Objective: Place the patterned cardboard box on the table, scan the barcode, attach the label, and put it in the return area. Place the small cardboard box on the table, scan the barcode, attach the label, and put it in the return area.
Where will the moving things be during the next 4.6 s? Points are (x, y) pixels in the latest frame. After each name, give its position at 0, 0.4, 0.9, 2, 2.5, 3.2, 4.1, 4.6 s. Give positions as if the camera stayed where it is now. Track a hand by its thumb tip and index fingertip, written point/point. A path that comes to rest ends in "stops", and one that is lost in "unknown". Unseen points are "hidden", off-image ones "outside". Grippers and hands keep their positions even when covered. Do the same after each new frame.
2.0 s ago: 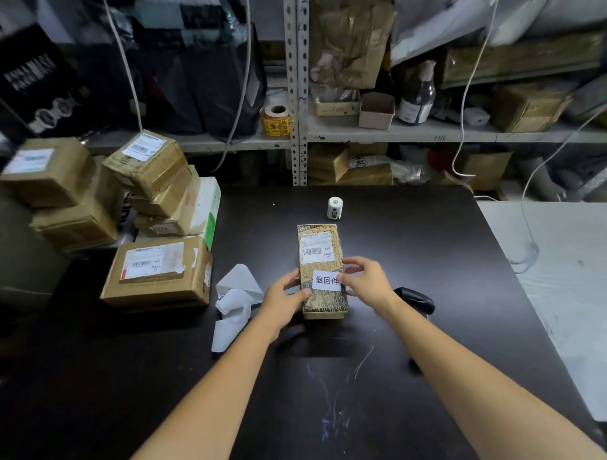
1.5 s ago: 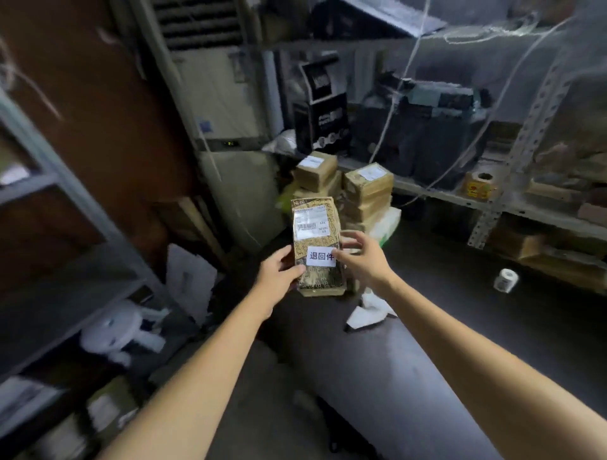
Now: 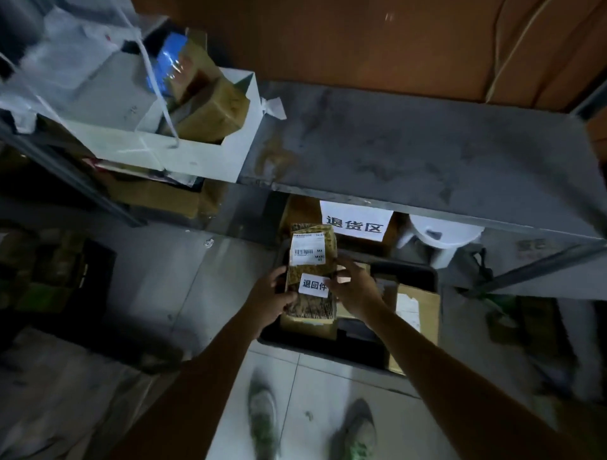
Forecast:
patterned cardboard box: (311, 272) (288, 267) (289, 270) hidden hidden hidden hidden hidden
left hand: (295, 297)/(291, 271) (276, 283)/(279, 266) (275, 284)/(274, 268) outside unknown
right hand: (325, 278)/(329, 260) (298, 274)/(303, 262) (298, 276)/(304, 263) unknown

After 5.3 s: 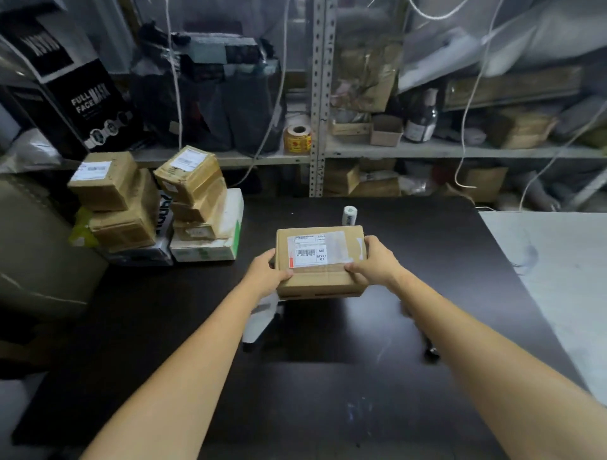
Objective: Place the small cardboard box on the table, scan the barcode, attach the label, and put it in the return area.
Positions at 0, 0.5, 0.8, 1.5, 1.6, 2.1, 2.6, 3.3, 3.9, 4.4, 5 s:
wide brown cardboard box: (321, 261) (344, 283) (343, 278) (345, 278) (345, 278) (347, 277) (338, 278) (339, 278) (347, 277) (345, 277) (354, 277)
black barcode scanner: (427, 340) (427, 340) (427, 340) (428, 305) (426, 304) (403, 267) (359, 262) (359, 260) (427, 291) (415, 303) (408, 307)
left hand: (292, 274)/(278, 249) (320, 290)/(314, 271) (318, 283)/(307, 263) (318, 282)/(307, 263) (318, 282)/(308, 263) (321, 282)/(309, 267) (313, 288)/(310, 269) (317, 287)/(307, 268) (317, 287)/(307, 268) (316, 287)/(309, 273) (233, 305)/(231, 297)
right hand: (345, 264)/(361, 243) (367, 286)/(379, 268) (367, 279)/(375, 264) (425, 326)/(442, 326) (427, 327)/(444, 324) (396, 278)/(407, 274) (347, 261)/(356, 267) (347, 258)/(354, 264) (420, 291)/(424, 290) (419, 303)/(426, 309) (276, 278)/(279, 273)

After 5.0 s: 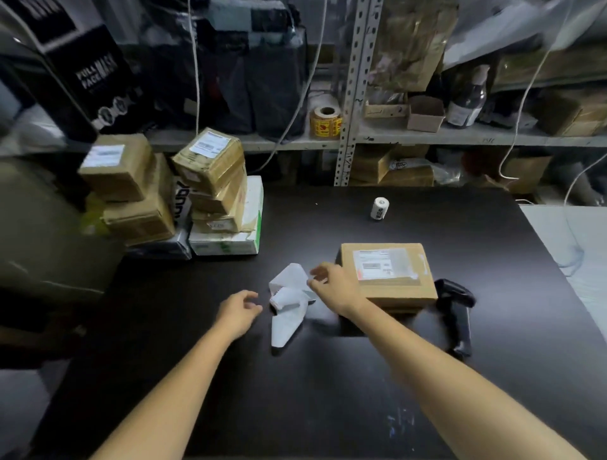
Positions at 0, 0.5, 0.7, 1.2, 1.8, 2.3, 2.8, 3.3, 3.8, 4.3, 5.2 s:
white label backing strip: (289, 303) (284, 304) (280, 308) (282, 311) (285, 319) (282, 319) (288, 293) stops
white return sticker: hidden hidden hidden (282, 292) (280, 298) (291, 286) (327, 261) (405, 254) (419, 263) (414, 267) (409, 273)
left hand: (260, 306)/(256, 297) (271, 302)/(271, 307) (269, 299)/(268, 303) (274, 302)/(274, 296) (278, 306)/(280, 300) (264, 308)/(266, 299) (262, 288)/(251, 274) (343, 277)/(341, 267) (353, 284)/(343, 257) (349, 276)/(340, 253) (351, 276)/(341, 255)
right hand: (309, 280)/(311, 273) (292, 297)/(295, 295) (289, 303)/(292, 305) (290, 297)/(295, 291) (277, 294)/(280, 298) (290, 281)/(289, 284) (339, 254)/(333, 257) (409, 264)/(404, 257) (419, 264)/(422, 265) (414, 276)/(415, 273) (407, 274)/(420, 281)

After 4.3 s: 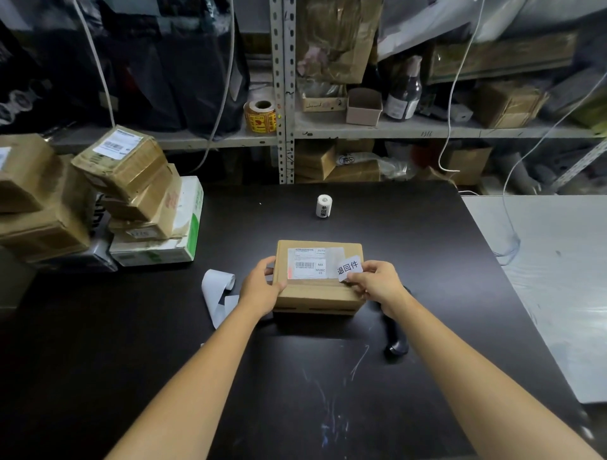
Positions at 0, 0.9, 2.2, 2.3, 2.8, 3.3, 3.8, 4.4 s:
wide brown cardboard box: (320, 276) (319, 276) outside outside hidden outside outside outside
white return sticker: (349, 268) (344, 275) outside outside hidden outside outside outside
left hand: (283, 281)/(275, 257) (284, 281)/(275, 259) outside unknown
right hand: (348, 278)/(350, 274) (342, 275)/(356, 282) outside outside unknown

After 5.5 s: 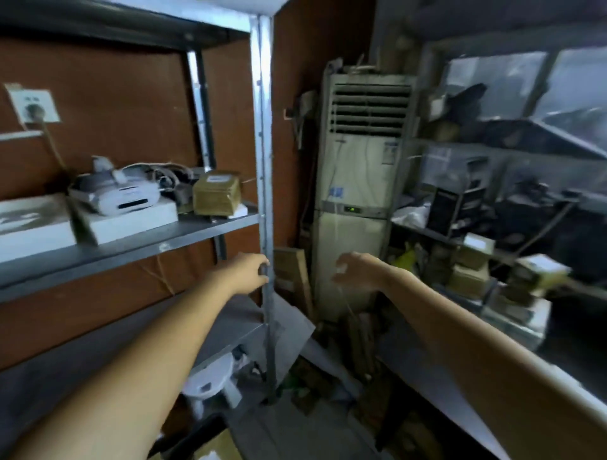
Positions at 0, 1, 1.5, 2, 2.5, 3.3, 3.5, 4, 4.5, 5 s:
small taped cardboard box: (539, 272) (539, 272) (541, 274) (541, 277) (572, 298) outside outside outside outside outside
left hand: (269, 278)/(269, 266) (543, 288)/(533, 281) (530, 260)/(520, 253) (536, 266)/(533, 262) (569, 288)/(561, 276) outside outside outside outside outside
right hand: (330, 278)/(337, 270) outside (570, 272)/(572, 282) (563, 273)/(565, 266) (597, 292)/(603, 285) outside outside outside outside outside

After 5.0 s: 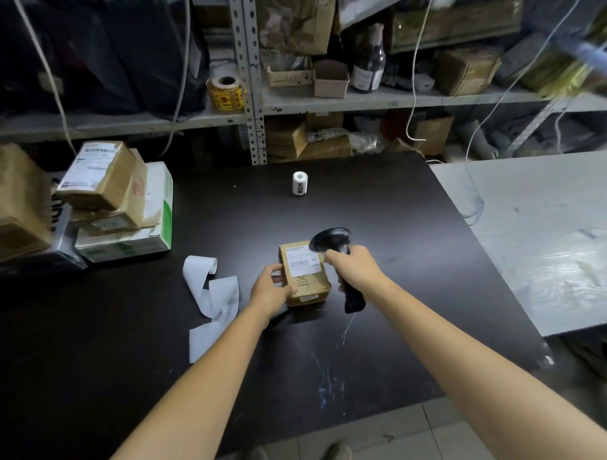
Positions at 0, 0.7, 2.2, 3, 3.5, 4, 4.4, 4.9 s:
black barcode scanner: (341, 260) (334, 266) (375, 281) stops
white label backing strip: (211, 304) (211, 304) (211, 304) (210, 296) (202, 293) (202, 302) (202, 312) (206, 317)
white return sticker: hidden hidden hidden (205, 263) (200, 254) (201, 259) (204, 284) (201, 285)
left hand: (293, 291)/(283, 268) (294, 290)/(281, 266) (166, 298)/(162, 288) (182, 265)/(174, 263) (192, 269)/(183, 266) (199, 271)/(195, 269) (196, 281)/(194, 276) (190, 290)/(193, 280)
right hand: (327, 258)/(335, 264) (318, 261)/(326, 267) (242, 267)/(244, 261) (214, 264)/(219, 265) (210, 253)/(210, 256) (203, 263)/(204, 257) (198, 269)/(199, 267) (204, 265)/(204, 268)

